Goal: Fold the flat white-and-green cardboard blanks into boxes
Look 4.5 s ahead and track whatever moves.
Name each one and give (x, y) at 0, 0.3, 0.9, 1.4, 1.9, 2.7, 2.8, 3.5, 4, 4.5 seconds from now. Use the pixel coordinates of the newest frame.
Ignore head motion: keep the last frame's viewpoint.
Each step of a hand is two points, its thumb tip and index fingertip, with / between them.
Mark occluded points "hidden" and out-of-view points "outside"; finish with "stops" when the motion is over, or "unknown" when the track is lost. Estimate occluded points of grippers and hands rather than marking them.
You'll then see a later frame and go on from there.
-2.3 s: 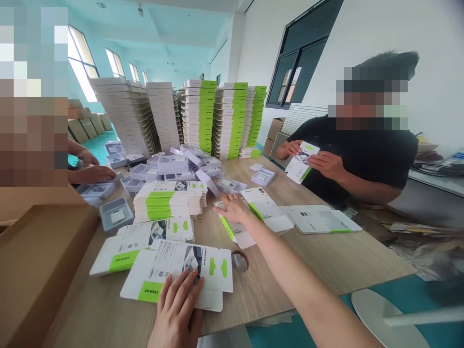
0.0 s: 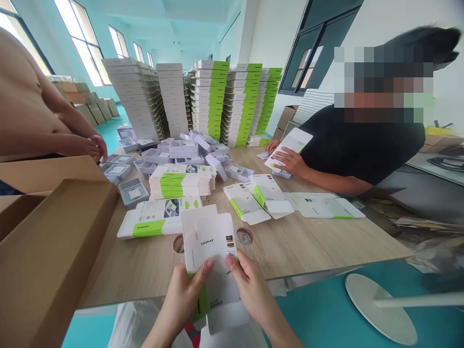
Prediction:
white-and-green cardboard box blank: (212, 268) (223, 261) (234, 271) (230, 291) (228, 287) (233, 313) (235, 316) (231, 323) stops
left hand: (213, 256)/(212, 250) (145, 265)/(181, 222) (140, 243)/(200, 224) (214, 284)/(215, 253) (207, 273)/(200, 263) (217, 336)/(226, 299) (217, 341)/(228, 304) (212, 324)/(208, 281) (221, 324)/(230, 307) (210, 298)/(225, 298)
right hand: (226, 252)/(217, 260) (238, 249)/(227, 243) (249, 256)/(234, 246) (237, 271)/(238, 236) (248, 265)/(253, 265) (235, 280)/(214, 270) (236, 287)/(213, 271) (228, 290)/(262, 312) (228, 291)/(252, 310) (232, 287)/(238, 299)

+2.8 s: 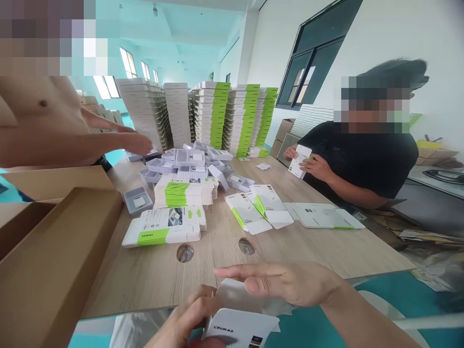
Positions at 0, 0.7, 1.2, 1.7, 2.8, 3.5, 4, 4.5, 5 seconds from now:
white-and-green cardboard box blank: (241, 321) (237, 330) (240, 331) (237, 331) (232, 234) (233, 239) (234, 243) (232, 234) (230, 248)
left hand: (224, 347)/(233, 312) (218, 332)/(214, 287) (227, 331)/(235, 315) (215, 305)/(230, 306) (225, 221)/(231, 235) (224, 229)/(226, 246) (235, 228)/(234, 232) (238, 225)/(239, 231) (227, 228)/(233, 237)
right hand: (242, 291)/(219, 276) (233, 296)/(267, 318) (233, 298)/(257, 319) (237, 294)/(242, 308) (245, 221)/(250, 224) (249, 237)/(249, 241) (256, 242)/(247, 247) (244, 231)/(247, 239) (247, 225)/(243, 238)

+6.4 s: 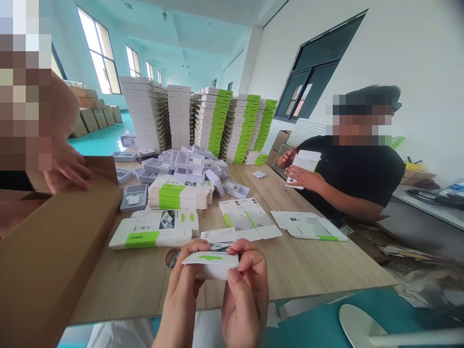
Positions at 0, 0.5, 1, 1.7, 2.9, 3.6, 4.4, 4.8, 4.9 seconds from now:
white-and-green cardboard box blank: (214, 260) (223, 257) (219, 255) (219, 260) (203, 266) (223, 249) (248, 219) stops
white-and-green cardboard box blank: (152, 229) (152, 229) (152, 229) (152, 229) (152, 229) (152, 229) (191, 245) (201, 300) (207, 300)
left hand: (201, 257)/(205, 250) (204, 248)/(213, 245) (204, 247)/(211, 246) (201, 245)/(208, 255) (202, 237)/(195, 233) (205, 246)/(201, 232) (170, 261)/(184, 250) outside/(217, 311) (181, 338)/(221, 307)
right hand: (232, 264)/(238, 272) (244, 254)/(246, 254) (241, 251)/(243, 248) (236, 254)/(225, 251) (220, 269)/(213, 254) (240, 246)/(236, 244) (218, 241)/(222, 236) (215, 252)/(227, 258) (218, 254)/(226, 255)

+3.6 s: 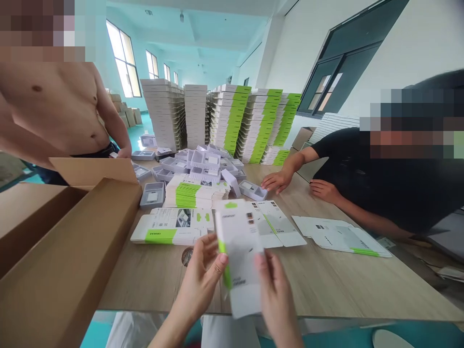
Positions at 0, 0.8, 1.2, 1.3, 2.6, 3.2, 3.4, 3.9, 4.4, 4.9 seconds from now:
white-and-green cardboard box blank: (241, 256) (273, 228) stops
white-and-green cardboard box blank: (173, 226) (209, 249) (222, 311) (227, 311) (227, 279) (248, 293) (254, 301) (247, 299) (241, 293) (240, 295)
left hand: (222, 250)/(216, 235) (187, 262)/(201, 252) outside/(235, 322) (199, 347)/(239, 318) (213, 306)/(185, 283) (212, 311)/(211, 291) (219, 316)/(220, 306) unknown
right hand: (259, 253)/(253, 250) (236, 246)/(241, 242) (234, 260)/(246, 266) (237, 263)/(246, 263) (247, 296)/(246, 264) (291, 242)/(256, 250) (270, 241)/(240, 265) (241, 287)/(234, 292) (239, 271)/(236, 282) (245, 273)/(248, 287)

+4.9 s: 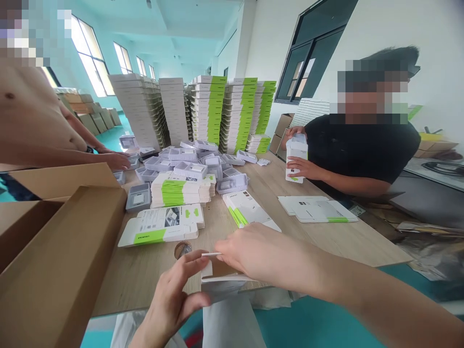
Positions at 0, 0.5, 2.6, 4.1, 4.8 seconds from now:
white-and-green cardboard box blank: (225, 275) (223, 270) (226, 266) (215, 264) (218, 270)
left hand: (205, 290)/(208, 264) (216, 247)/(219, 232) (199, 257)/(208, 257) (196, 255)/(199, 259) (199, 266)/(200, 271)
right hand: (231, 255)/(235, 267) (228, 251)/(227, 257) (242, 246)/(250, 257) (231, 255)/(228, 258) (237, 266)/(234, 260)

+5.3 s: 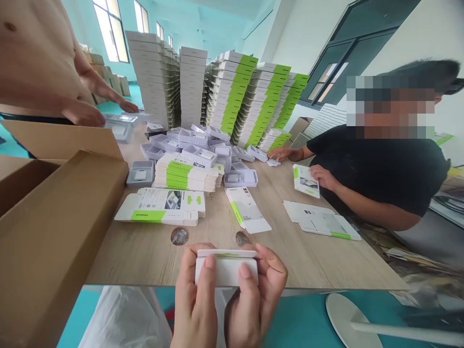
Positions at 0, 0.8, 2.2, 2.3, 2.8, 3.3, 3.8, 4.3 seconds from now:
white-and-green cardboard box blank: (226, 267) (221, 266) (202, 261) (209, 258) (217, 218) (263, 217) (280, 219) (280, 219)
white-and-green cardboard box blank: (160, 207) (160, 207) (160, 207) (160, 207) (156, 205) (177, 220) (218, 251) (221, 293)
left hand: (202, 251)/(208, 253) (202, 254)/(210, 260) (191, 225)/(188, 225) (192, 223)/(193, 223) (174, 223)/(178, 209) (167, 234)/(178, 221) (199, 246)/(199, 241) (206, 311)/(210, 269)
right hand: (249, 264)/(253, 250) (247, 258)/(231, 256) (223, 255)/(217, 243) (229, 245)/(219, 238) (210, 228)/(218, 208) (254, 212)/(259, 204) (228, 230)/(234, 210) (235, 243)/(241, 252)

